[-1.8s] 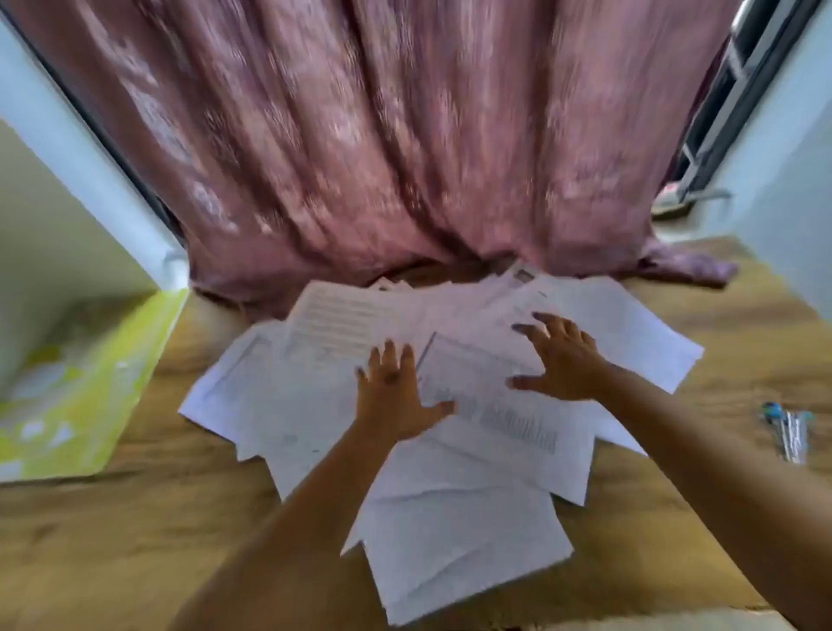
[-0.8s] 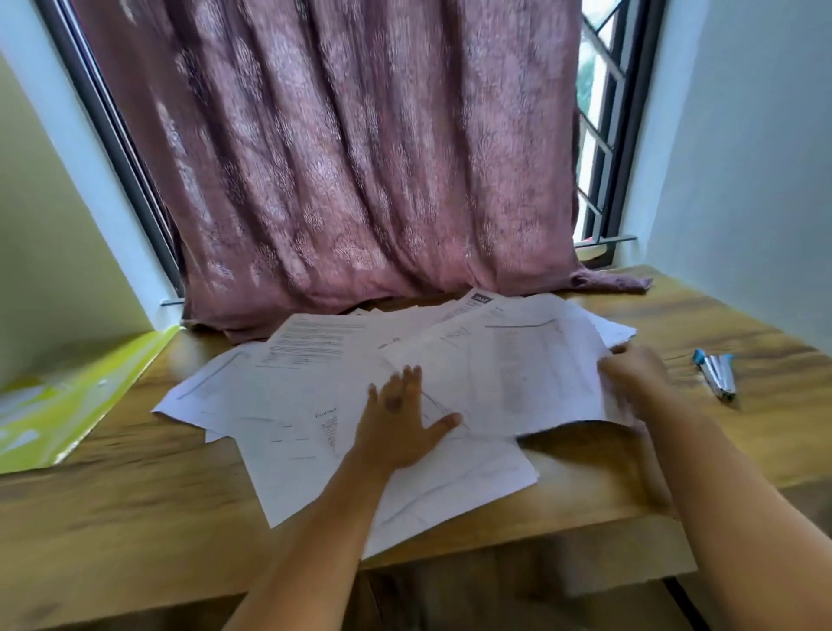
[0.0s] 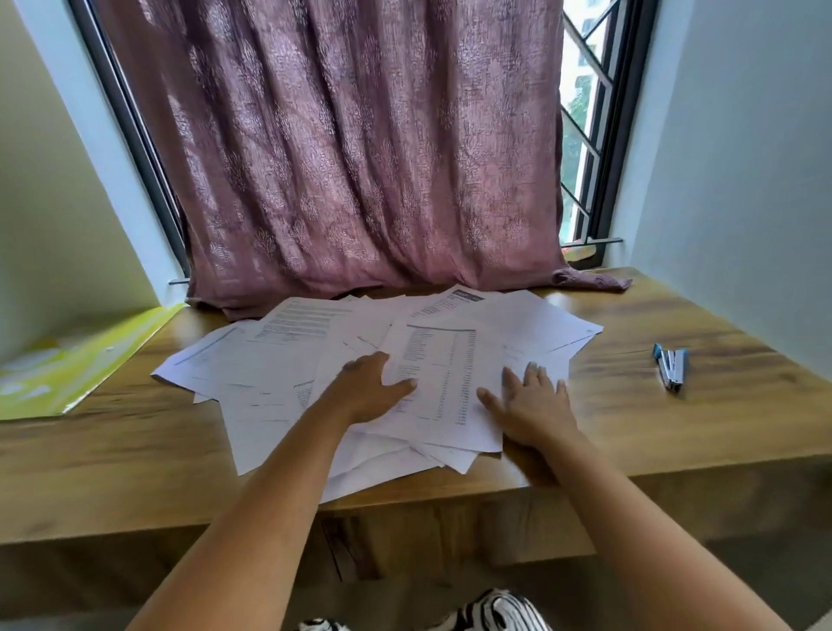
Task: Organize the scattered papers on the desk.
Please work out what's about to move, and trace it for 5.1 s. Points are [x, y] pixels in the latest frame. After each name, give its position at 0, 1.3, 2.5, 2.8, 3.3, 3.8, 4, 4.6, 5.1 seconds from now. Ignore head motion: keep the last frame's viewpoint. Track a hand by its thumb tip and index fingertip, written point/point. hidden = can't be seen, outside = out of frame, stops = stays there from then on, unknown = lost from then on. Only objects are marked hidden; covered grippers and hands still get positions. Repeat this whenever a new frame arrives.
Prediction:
stack of white printed papers: [435, 380] [425, 398] [469, 363] [509, 330] [572, 320] [497, 260] [445, 292] [408, 398] [413, 402]
left hand: [416, 380]/[388, 354] [405, 370]/[393, 355] [403, 382]/[402, 360] [426, 333]/[442, 337] [478, 386]/[450, 359] [395, 314]/[406, 314] [369, 357]/[375, 346] [352, 410]/[334, 399] [351, 394]/[353, 385]
right hand: [481, 386]/[507, 365] [531, 344]/[554, 327] [514, 364]/[558, 345] [555, 359]/[557, 354] [586, 348]/[581, 338] [554, 311]/[536, 290] [489, 324]/[492, 302] [470, 370]/[487, 347] [457, 350]/[482, 332]

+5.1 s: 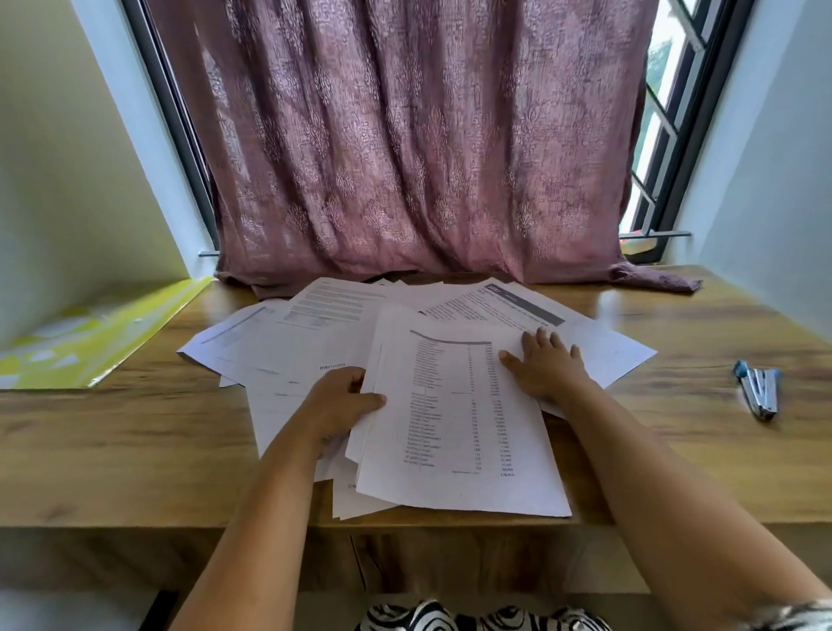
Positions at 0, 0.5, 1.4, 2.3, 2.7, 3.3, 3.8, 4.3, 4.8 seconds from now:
stack of white printed papers: [455, 410] [445, 415] [461, 394] [403, 402] [446, 405] [477, 402] [475, 403] [466, 329] [473, 295]
left hand: [385, 394]/[387, 384] [374, 381]/[380, 376] [415, 364]/[366, 347] [341, 397]/[339, 382] [407, 389]/[374, 376] [449, 391]/[406, 355] [431, 393]/[397, 376] [425, 323]/[415, 277] [418, 307]/[367, 280]
right hand: [501, 351]/[529, 331] [530, 335]/[544, 327] [507, 359]/[527, 341] [508, 381]/[542, 360] [521, 381]/[565, 370] [519, 379]/[545, 365] [524, 398]/[553, 379] [529, 342]/[511, 336] [534, 320]/[566, 296]

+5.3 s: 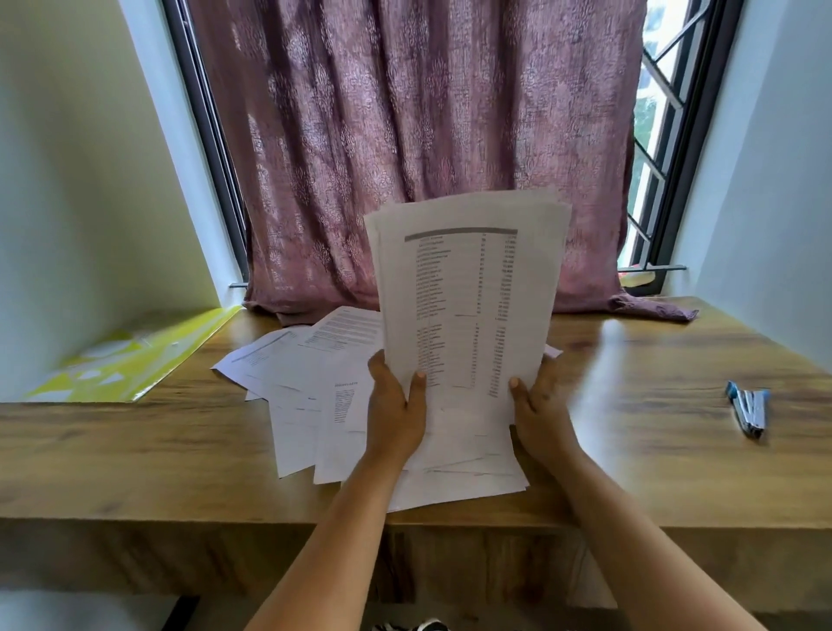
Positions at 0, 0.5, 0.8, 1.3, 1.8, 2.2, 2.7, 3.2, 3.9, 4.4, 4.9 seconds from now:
stack of white printed papers: [465, 310] [551, 360] [513, 371] [471, 390] [453, 363] [417, 379] [428, 380] [451, 365] [437, 281] [431, 324] [413, 417]
left hand: [422, 367]/[395, 344] [430, 396]/[418, 369] [463, 425]/[459, 425] [431, 400]/[391, 381] [405, 384]/[389, 359] [391, 395]/[350, 385] [391, 393]/[377, 367] [394, 409]/[377, 360] [381, 317]/[363, 288] [385, 377]/[362, 354] [378, 424]/[337, 411]
right hand: [512, 375]/[526, 351] [585, 390]/[587, 378] [564, 390]/[567, 383] [491, 402]/[539, 379] [497, 397]/[527, 370] [463, 410]/[476, 376] [479, 393]/[501, 366] [489, 384]/[500, 358] [520, 298]/[539, 260] [503, 369]/[508, 341] [481, 411]/[490, 389]

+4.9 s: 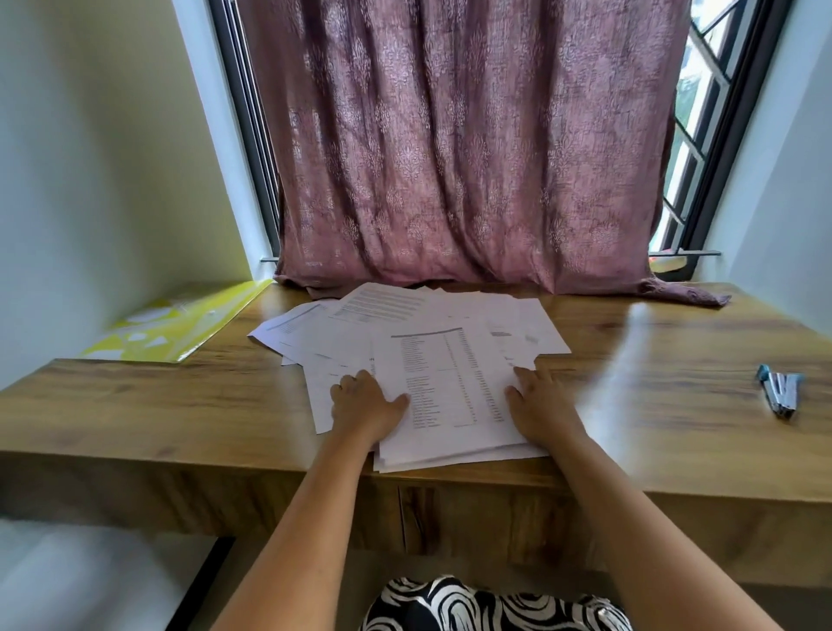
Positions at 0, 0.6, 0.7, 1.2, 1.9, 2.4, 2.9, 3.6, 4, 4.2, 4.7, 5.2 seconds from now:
stack of white printed papers: [442, 386] [442, 398] [443, 398] [443, 339] [457, 294] [453, 385] [462, 402] [472, 349] [471, 314] [493, 349] [433, 367] [439, 371]
pile of loose white sheets: [348, 341] [348, 341] [348, 341] [348, 341] [348, 341] [348, 341] [348, 341] [371, 332] [377, 339] [372, 332] [364, 337] [364, 337]
left hand: [409, 391]/[369, 378] [398, 379]/[363, 377] [400, 390]/[377, 375] [391, 358]/[373, 329] [414, 369]/[394, 329] [408, 392]/[369, 376] [418, 402]/[408, 359] [370, 327]/[375, 329] [441, 399]/[430, 378] [370, 377]/[385, 388] [404, 324]/[360, 333] [388, 360]/[387, 358]
right hand: [508, 383]/[517, 364] [512, 377]/[519, 371] [510, 377]/[517, 371] [494, 344]/[496, 332] [517, 357]/[523, 335] [494, 407]/[525, 376] [515, 396]/[530, 394] [526, 356]/[531, 344] [522, 331]/[523, 322] [546, 341]/[549, 324] [479, 367]/[499, 359] [522, 357]/[532, 369]

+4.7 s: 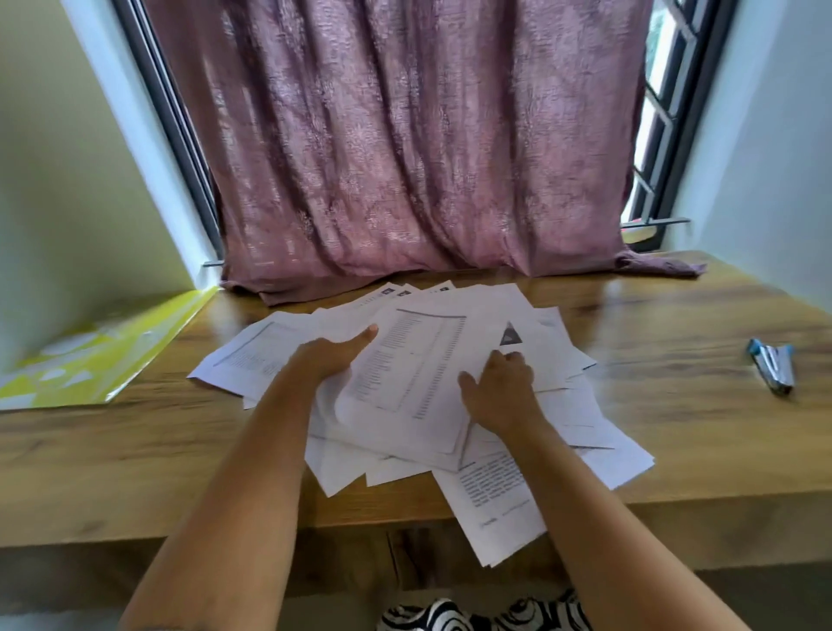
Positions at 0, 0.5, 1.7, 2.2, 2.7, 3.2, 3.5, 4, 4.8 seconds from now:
stack of white printed papers: [413, 375] [421, 380] [478, 400] [478, 329] [473, 292] [474, 292] [474, 281] [435, 419] [501, 473]
left hand: [377, 330]/[327, 343] [362, 375]/[361, 372] [431, 372]/[372, 352] [421, 314]/[419, 290] [411, 237]/[348, 203] [398, 256]/[379, 242] [398, 322]/[384, 308] [384, 413]/[350, 401] [455, 458]/[430, 444]
right hand: [465, 372]/[486, 360] [511, 356]/[522, 366] [516, 363]/[561, 340] [529, 319]/[540, 312] [535, 244]/[593, 207] [551, 256]/[579, 225] [559, 295]/[572, 273] [485, 392]/[504, 376] [522, 420]/[557, 396]

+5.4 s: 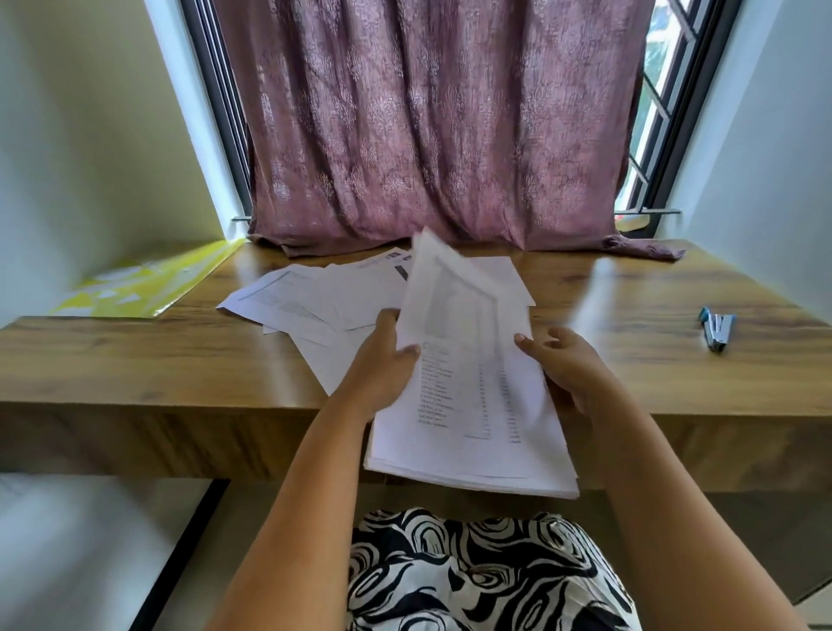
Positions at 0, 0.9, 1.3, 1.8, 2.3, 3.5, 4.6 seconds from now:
stack of white printed papers: [468, 377] [453, 259] [491, 274] [430, 317] [422, 324] [450, 226] [442, 306]
pile of loose white sheets: [358, 306] [358, 306] [373, 310] [360, 336] [372, 347] [375, 302] [375, 302]
left hand: [420, 340]/[414, 316] [403, 291]/[391, 269] [383, 321]/[370, 311] [361, 281]/[350, 288] [393, 311]/[374, 299] [407, 240]/[399, 217] [379, 279]/[373, 279]
right hand: [508, 332]/[534, 328] [501, 284]/[505, 268] [518, 296]/[527, 289] [476, 311]/[488, 315] [460, 295]/[493, 278] [506, 220]/[519, 207] [482, 300]/[486, 297]

